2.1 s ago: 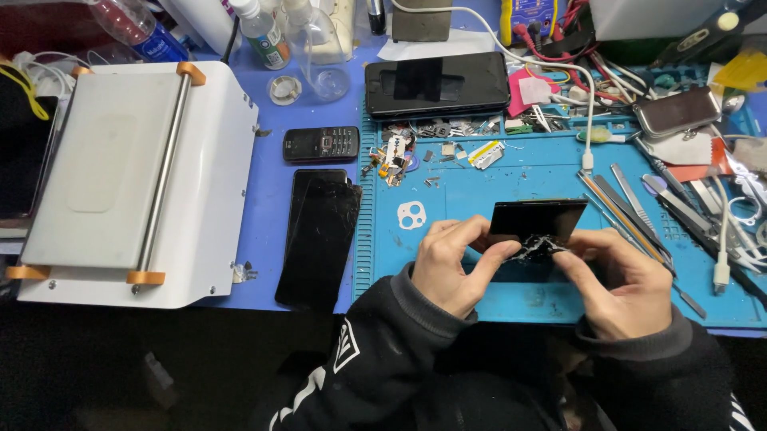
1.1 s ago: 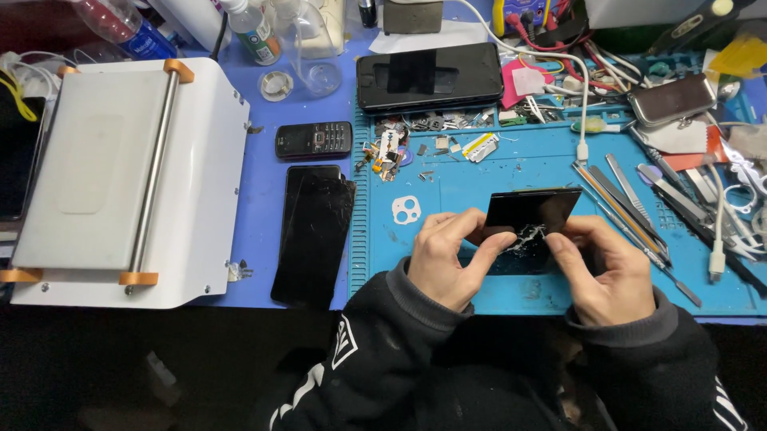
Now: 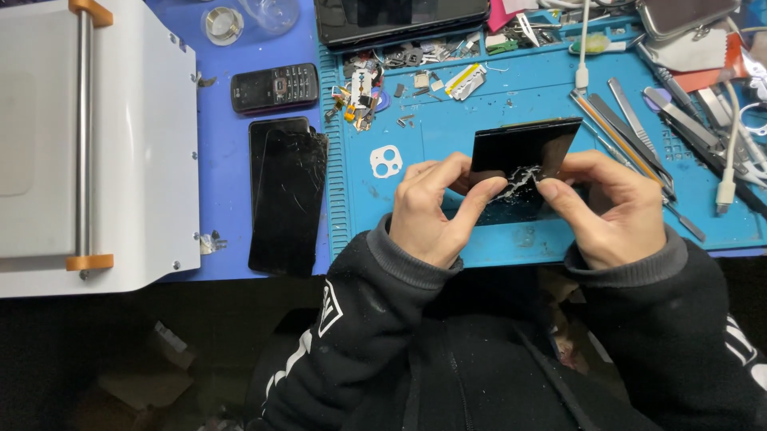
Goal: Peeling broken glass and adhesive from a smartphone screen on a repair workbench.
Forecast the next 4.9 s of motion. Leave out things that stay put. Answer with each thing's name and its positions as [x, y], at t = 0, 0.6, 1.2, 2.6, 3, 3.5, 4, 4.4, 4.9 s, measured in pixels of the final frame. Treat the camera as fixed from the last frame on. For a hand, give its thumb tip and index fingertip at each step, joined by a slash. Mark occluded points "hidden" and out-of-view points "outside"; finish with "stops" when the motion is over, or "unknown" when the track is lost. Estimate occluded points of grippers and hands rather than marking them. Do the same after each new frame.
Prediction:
right hand: [544, 188]/[544, 171] [556, 176]/[559, 174] [546, 171]/[551, 168] [554, 187]/[553, 174] [531, 173]/[534, 170] [533, 168]/[524, 161] [535, 164]/[531, 159] [540, 191]/[534, 161] [523, 190]/[536, 183]

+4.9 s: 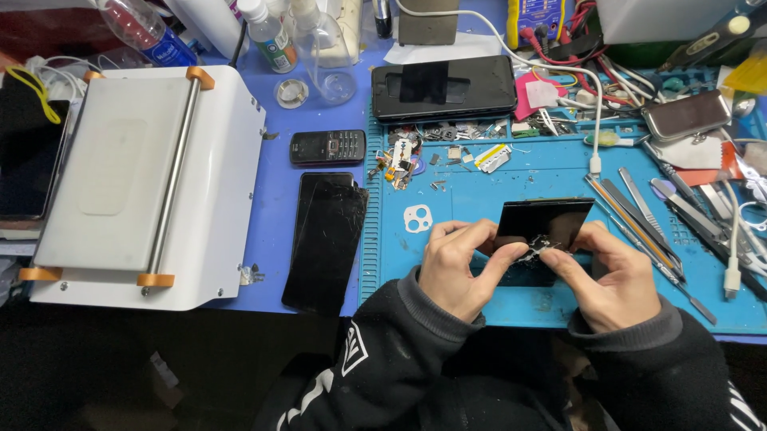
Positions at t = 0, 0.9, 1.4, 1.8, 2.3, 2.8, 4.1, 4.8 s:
right hand: [548, 258]/[559, 252] [556, 244]/[564, 244] [554, 241]/[557, 235] [557, 235]/[557, 231] [563, 246]/[557, 231] [554, 256]/[552, 235] [541, 241]/[550, 228] [541, 244]/[552, 223]

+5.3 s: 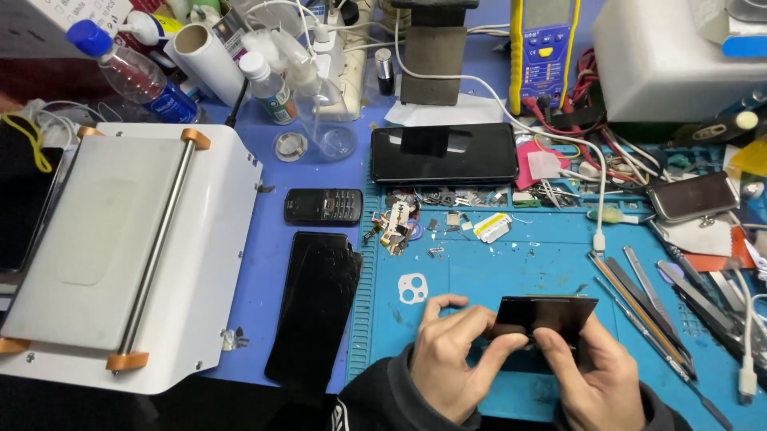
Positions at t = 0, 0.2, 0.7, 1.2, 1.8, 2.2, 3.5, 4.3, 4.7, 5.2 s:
right hand: [543, 338]/[545, 303] [539, 344]/[545, 300] [543, 329]/[542, 300] [554, 334]/[543, 306] [550, 328]/[540, 302] [530, 338]/[532, 304] [527, 354]/[531, 318] [546, 347]/[541, 316] [537, 354]/[543, 327] [538, 340]/[540, 323]

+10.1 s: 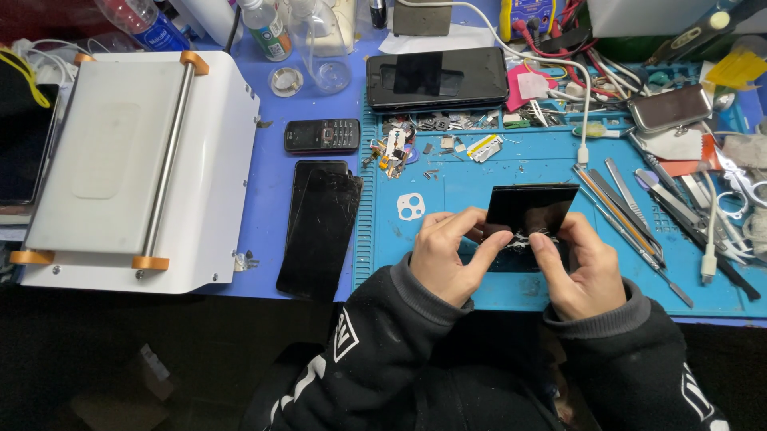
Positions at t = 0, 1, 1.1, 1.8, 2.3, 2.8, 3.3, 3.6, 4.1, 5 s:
right hand: [535, 242]/[537, 228] [538, 230]/[538, 224] [537, 232]/[539, 225] [546, 231]/[553, 228] [547, 246]/[549, 238] [553, 244]/[561, 236] [553, 247]/[563, 238] [559, 231]/[565, 227] [557, 245]/[564, 234] [557, 245]/[563, 237]

